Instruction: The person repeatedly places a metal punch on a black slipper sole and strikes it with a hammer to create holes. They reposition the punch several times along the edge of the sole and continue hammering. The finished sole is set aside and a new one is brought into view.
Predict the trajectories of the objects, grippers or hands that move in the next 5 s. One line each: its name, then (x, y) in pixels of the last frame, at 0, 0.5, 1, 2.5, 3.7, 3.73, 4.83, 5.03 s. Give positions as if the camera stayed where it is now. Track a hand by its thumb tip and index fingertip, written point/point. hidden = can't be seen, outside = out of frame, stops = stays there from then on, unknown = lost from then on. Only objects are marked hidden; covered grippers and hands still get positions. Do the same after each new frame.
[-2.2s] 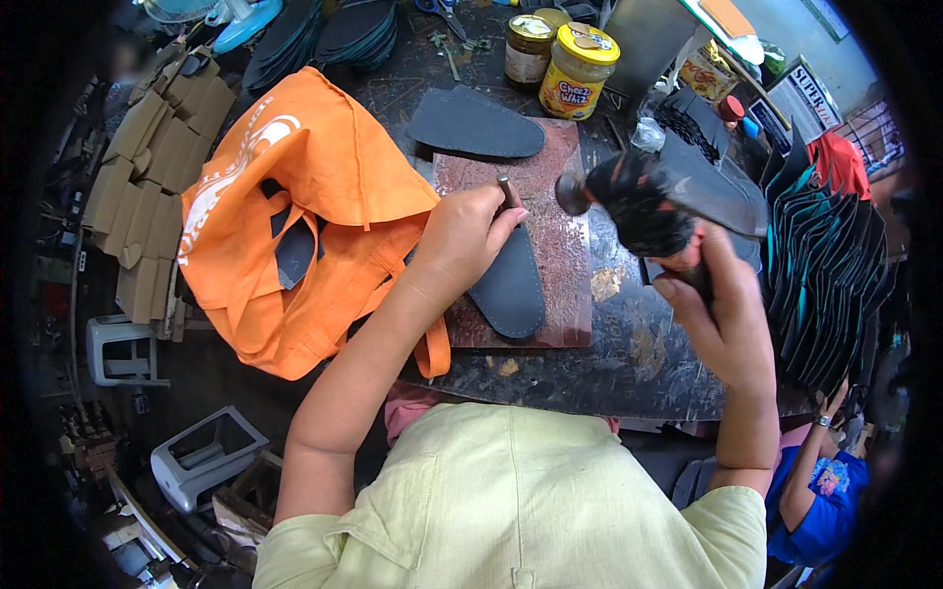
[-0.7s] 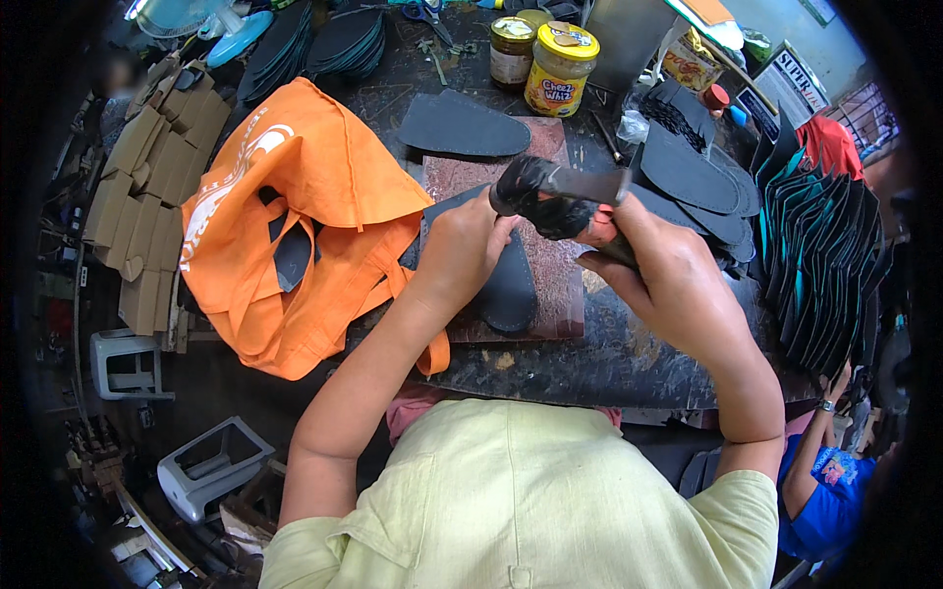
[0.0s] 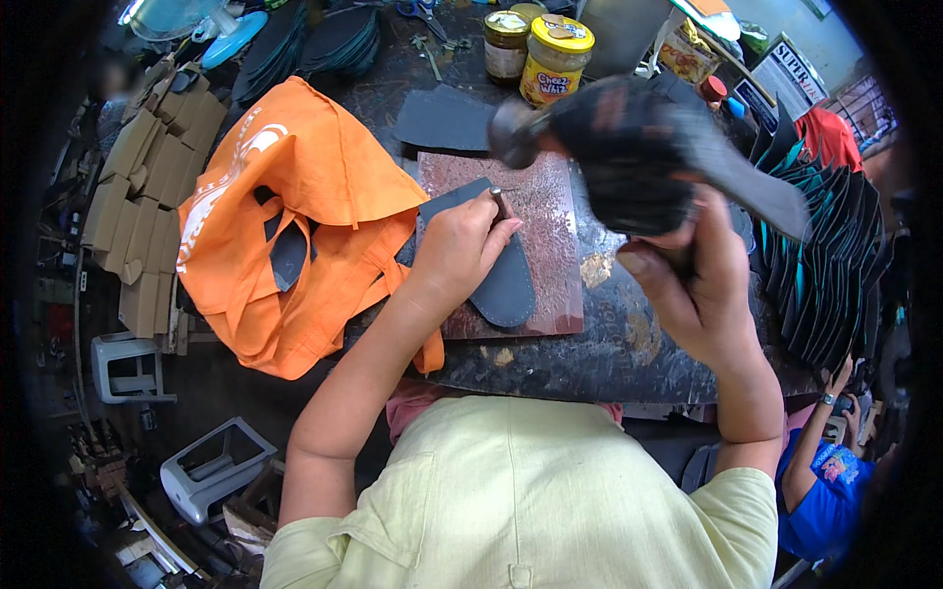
hammer with black-wrapped head: (645, 184) (659, 196) (593, 228) (586, 252) (577, 279) (576, 279) (673, 203) (566, 223)
metal punch: (501, 205) (504, 213) (500, 216) hidden (432, 157) (435, 154) (502, 204) (502, 207)
black slipper sole: (495, 265) (495, 265) (495, 268) (477, 250) (468, 221) (468, 220) (461, 216) (460, 216)
left hand: (516, 226)/(503, 214) (518, 235)/(504, 222) (518, 236)/(501, 231) (527, 259)/(510, 248) (449, 168)/(433, 167) (456, 168)/(439, 166) (516, 222)/(502, 217) (516, 227)/(498, 223)
right hand: (606, 264)/(633, 194) (606, 266)/(630, 206) (613, 280)/(619, 220) (614, 305)/(622, 241) (595, 314)/(603, 268) (593, 312)/(600, 268) (623, 272)/(646, 202) (593, 274)/(596, 216)

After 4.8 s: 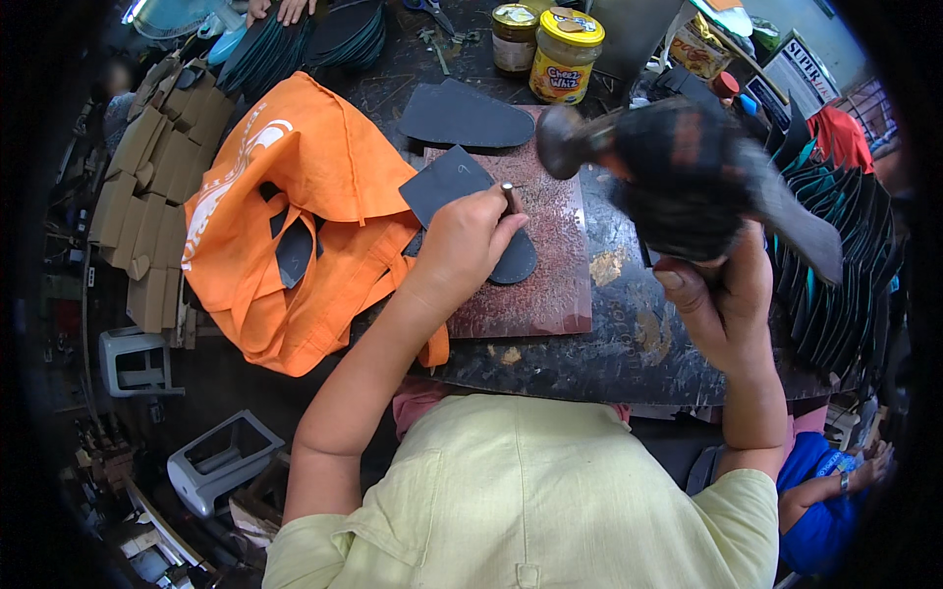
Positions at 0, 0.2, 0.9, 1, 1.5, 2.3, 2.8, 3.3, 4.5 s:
hammer with black-wrapped head: (687, 203) (576, 221) (603, 209) (633, 196) (662, 185) (589, 238) (592, 249) (598, 251) (733, 228)
metal punch: (511, 200) (511, 203) (511, 214) (512, 206) (517, 212) hidden hidden (514, 250) (504, 248)
left hand: (525, 218)/(511, 214) (525, 224)/(507, 219) (525, 228)/(508, 220) (526, 229)/(510, 219) (528, 234)/(511, 231) (535, 250)/(517, 244) (535, 257)/(508, 255) (530, 263)/(510, 258) (522, 271)/(508, 264)
right hand: (634, 273)/(658, 202) (603, 274)/(607, 214) (622, 275)/(628, 206) (622, 273)/(641, 198) (637, 265)/(666, 193) (621, 294)/(625, 233) (628, 301)/(633, 243) (628, 305)/(632, 246) (639, 309)/(683, 230)

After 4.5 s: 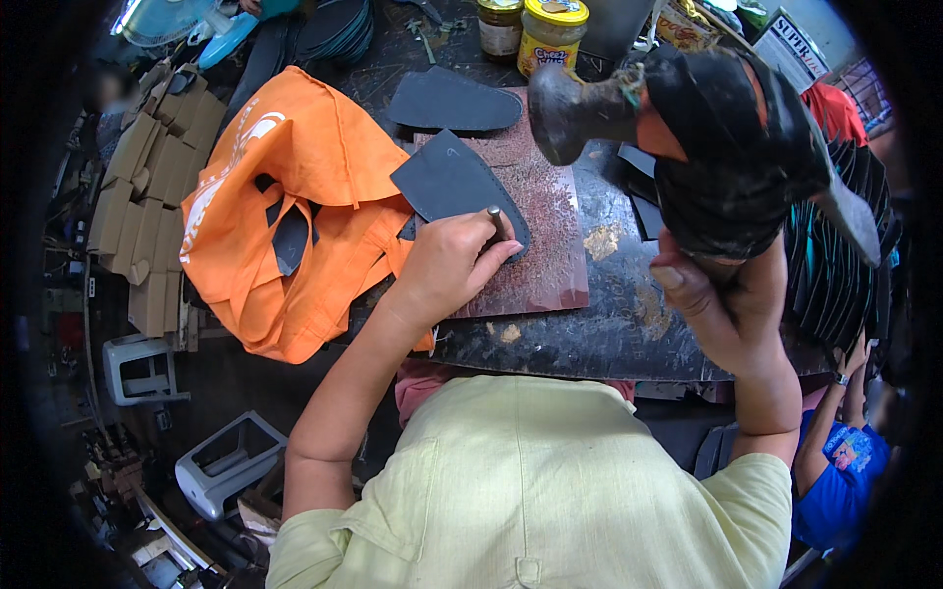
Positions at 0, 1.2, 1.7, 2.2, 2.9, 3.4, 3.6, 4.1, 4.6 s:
hammer with black-wrapped head: (722, 184) (619, 214) (638, 233) (619, 206) (597, 206) (734, 116) (562, 148) (743, 115) (684, 80)
metal punch: (498, 225) (494, 209) (491, 106) (447, 151) (488, 144) (500, 152) stops
black slipper sole: (463, 196) (462, 195) (514, 166) (478, 237) (486, 246) stops
left hand: (517, 248)/(503, 242) (496, 234)/(489, 224) (507, 148)/(490, 141) (465, 167)/(459, 168) (498, 159)/(488, 158) (507, 165)/(497, 158) (510, 167)/(495, 159) (508, 169)/(494, 165) (505, 169)/(492, 170)
right hand: (634, 271)/(672, 189) (630, 262)/(637, 216) (640, 266)/(654, 236) (622, 245)/(631, 209) (609, 239)/(614, 205) (626, 176)/(645, 102) (589, 198)/(589, 145) (619, 172)/(639, 89) (628, 171)/(657, 92)

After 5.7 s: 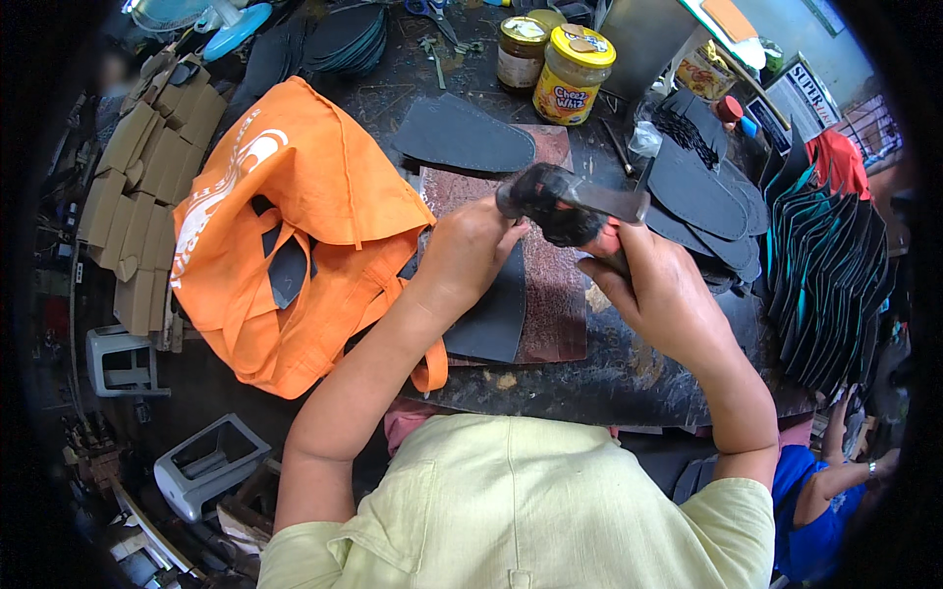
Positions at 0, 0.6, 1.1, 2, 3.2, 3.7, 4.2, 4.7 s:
hammer with black-wrapped head: (581, 222) (722, 201) (699, 202) (690, 211) (603, 252) (620, 252) (657, 261) (695, 262)
metal punch: hidden (508, 207) (507, 211) (508, 223) (510, 243) (510, 249) (510, 259) (512, 267)
left hand: (524, 228)/(511, 218) (517, 227)/(507, 218) (517, 232)/(505, 226) (521, 245)/(507, 236) (522, 265)/(505, 257) (521, 273)/(505, 265) (521, 281)/(506, 270) (523, 290)/(507, 278)
right hand: (594, 270)/(610, 216) (629, 267)/(657, 205) (617, 269)/(649, 209) (615, 291)/(645, 220) (621, 314)/(635, 256) (625, 321)/(644, 262) (630, 338)/(656, 270) (633, 345)/(666, 273)

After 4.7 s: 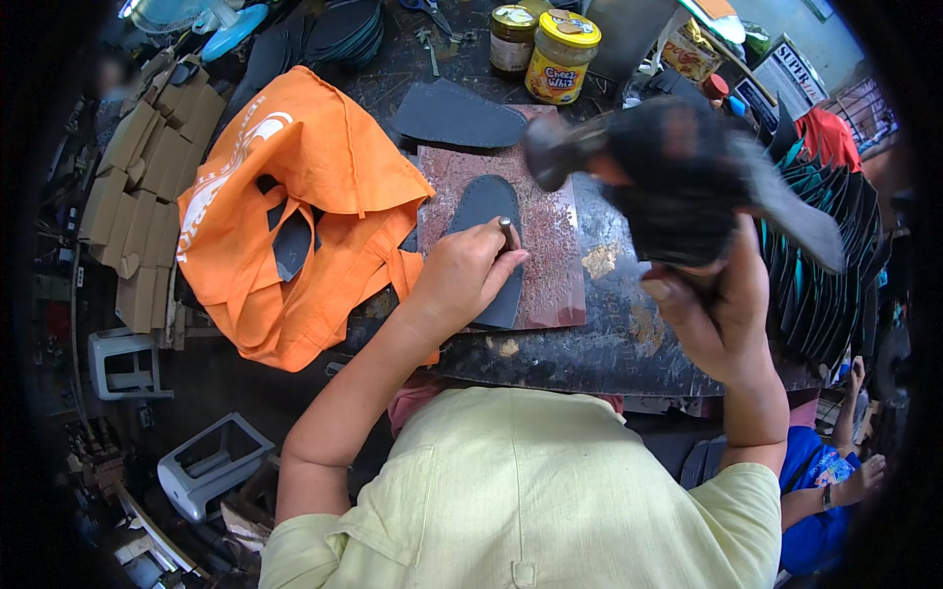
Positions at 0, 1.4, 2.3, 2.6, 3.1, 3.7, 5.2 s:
hammer with black-wrapped head: (684, 209) (631, 256) (643, 277) (646, 282) (634, 279) (599, 250) (697, 179)
metal punch: (510, 236) (471, 218) (401, 105) (377, 83) (459, 168) (497, 187) (507, 204)
black slipper sole: (483, 255) (484, 257) (505, 256) (687, 148) (686, 166) stops
black slipper sole: (458, 116) (458, 116) (456, 124) (458, 114) (482, 253) (492, 263) (492, 264)
left hand: (522, 258)/(506, 247) (485, 234)/(471, 230) (421, 114)/(408, 113) (410, 84)/(399, 92) (476, 180)/(467, 178) (507, 205)/(495, 202) (519, 224)/(507, 214)
right hand: (631, 290)/(656, 216) (643, 292)/(656, 259) (533, 237)/(535, 193) (726, 169)/(737, 150) (650, 305)/(662, 269) (611, 286)/(621, 251) (626, 253)/(656, 183)

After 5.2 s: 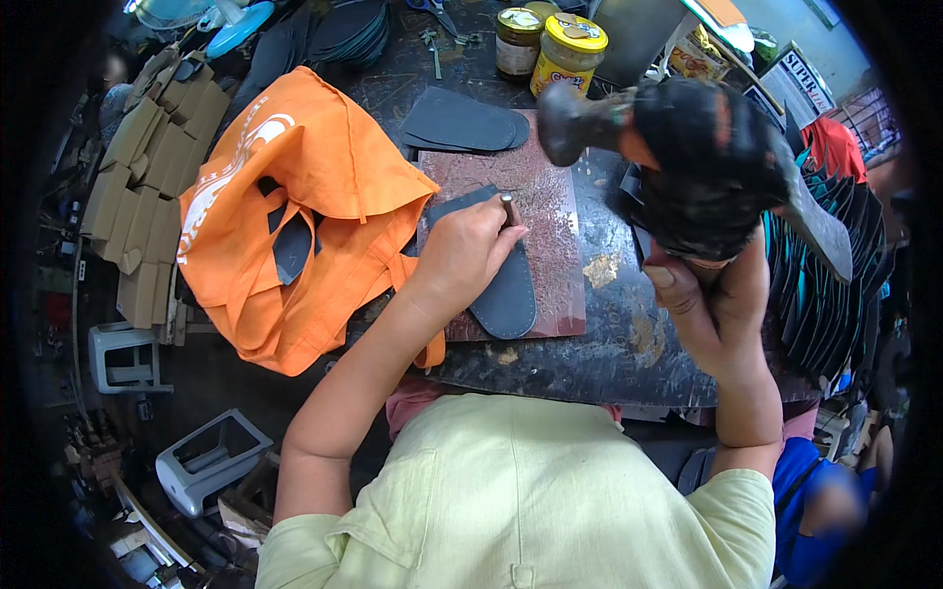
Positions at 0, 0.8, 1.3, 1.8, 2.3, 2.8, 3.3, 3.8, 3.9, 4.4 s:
hammer with black-wrapped head: (704, 199) (628, 221) (669, 232) (613, 262) (579, 277) (608, 247) (570, 205) (572, 209) (576, 206) (578, 213)
metal punch: (510, 211) (512, 222) (513, 231) (468, 196) (461, 158) (491, 187) hidden hidden hidden hidden
black slipper sole: (494, 271) (494, 272) (493, 270) (490, 265) (481, 221) (473, 219) stops
left hand: (522, 231)/(509, 221) (521, 244)/(502, 240) (524, 251)/(507, 246) (480, 216)/(463, 209) (470, 164)/(455, 160) (510, 206)/(494, 201) (513, 214)/(500, 205) (518, 215)/(502, 209) (516, 214)/(500, 208) (520, 225)/(503, 214)
right hand: (628, 269)/(661, 198) (630, 278)/(640, 220) (634, 284)/(657, 229) (618, 310)/(637, 265) (591, 315)/(601, 274) (620, 292)/(628, 249) (591, 264)/(596, 207) (590, 260)/(597, 204) (601, 264)/(606, 207) (606, 265)/(612, 212)

